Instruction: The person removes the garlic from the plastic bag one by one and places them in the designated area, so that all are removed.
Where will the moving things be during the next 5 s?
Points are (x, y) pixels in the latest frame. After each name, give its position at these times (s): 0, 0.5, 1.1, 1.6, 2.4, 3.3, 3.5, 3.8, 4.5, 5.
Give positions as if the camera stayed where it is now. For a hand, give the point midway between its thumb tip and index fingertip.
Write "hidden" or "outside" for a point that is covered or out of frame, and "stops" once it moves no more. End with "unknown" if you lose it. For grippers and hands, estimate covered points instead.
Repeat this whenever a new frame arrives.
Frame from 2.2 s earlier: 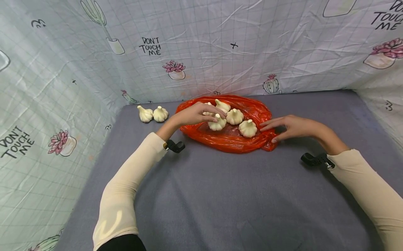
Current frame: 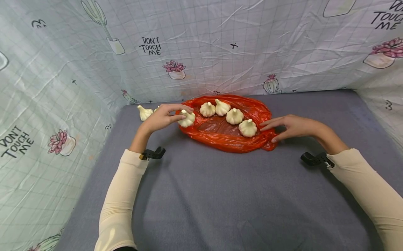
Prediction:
white garlic bulb: (186, 119) (175, 113) (167, 115) (166, 118) (169, 117) (166, 118) (167, 116) stops
left hand: (187, 115) (175, 109) (168, 110) (168, 112) (172, 112) (167, 112) (169, 111) (172, 111) (169, 110) (176, 105)

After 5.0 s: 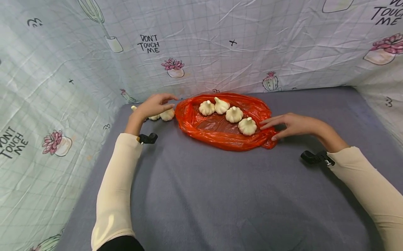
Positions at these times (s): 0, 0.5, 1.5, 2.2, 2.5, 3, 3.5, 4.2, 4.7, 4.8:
left hand: (175, 104) (200, 106) (237, 121) (247, 124) (249, 124) (252, 128) (253, 129) (252, 131) (250, 124) (249, 123)

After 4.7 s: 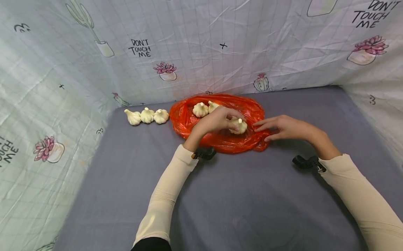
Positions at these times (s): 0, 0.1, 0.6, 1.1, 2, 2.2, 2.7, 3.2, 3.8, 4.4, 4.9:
white garlic bulb: (238, 126) (237, 125) (228, 122) (224, 122) (211, 124) (208, 123) (198, 124) (192, 123) (177, 123) (168, 123) (163, 125)
left hand: (242, 124) (241, 124) (233, 123) (230, 122) (216, 123) (213, 123) (202, 123) (195, 123) (180, 122) (171, 122) (165, 124)

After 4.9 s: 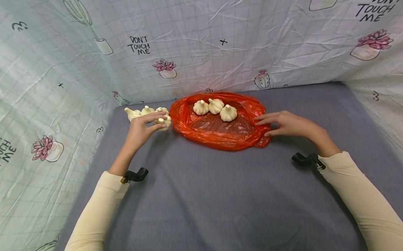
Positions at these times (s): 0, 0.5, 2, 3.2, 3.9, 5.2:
white garlic bulb: (162, 123) (161, 124) (142, 127) (134, 128) (131, 129) (131, 130)
left hand: (165, 122) (163, 123) (142, 124) (134, 123) (128, 126) (126, 126)

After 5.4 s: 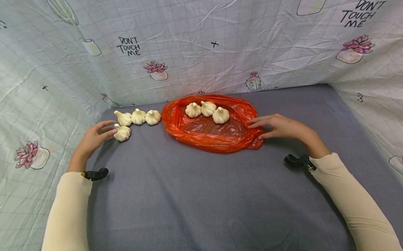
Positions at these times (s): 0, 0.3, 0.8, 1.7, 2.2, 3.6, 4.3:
left hand: (112, 125) (110, 114) (148, 108) (188, 105) (194, 107) stops

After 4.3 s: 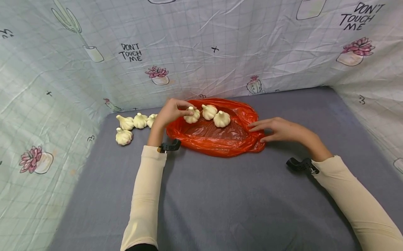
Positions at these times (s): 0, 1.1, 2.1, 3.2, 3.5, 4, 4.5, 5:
white garlic bulb: (191, 115) (171, 123) (156, 127) (140, 131) (137, 131) (137, 133) stops
left hand: (193, 111) (171, 118) (156, 121) (140, 125) (136, 125) (136, 127) stops

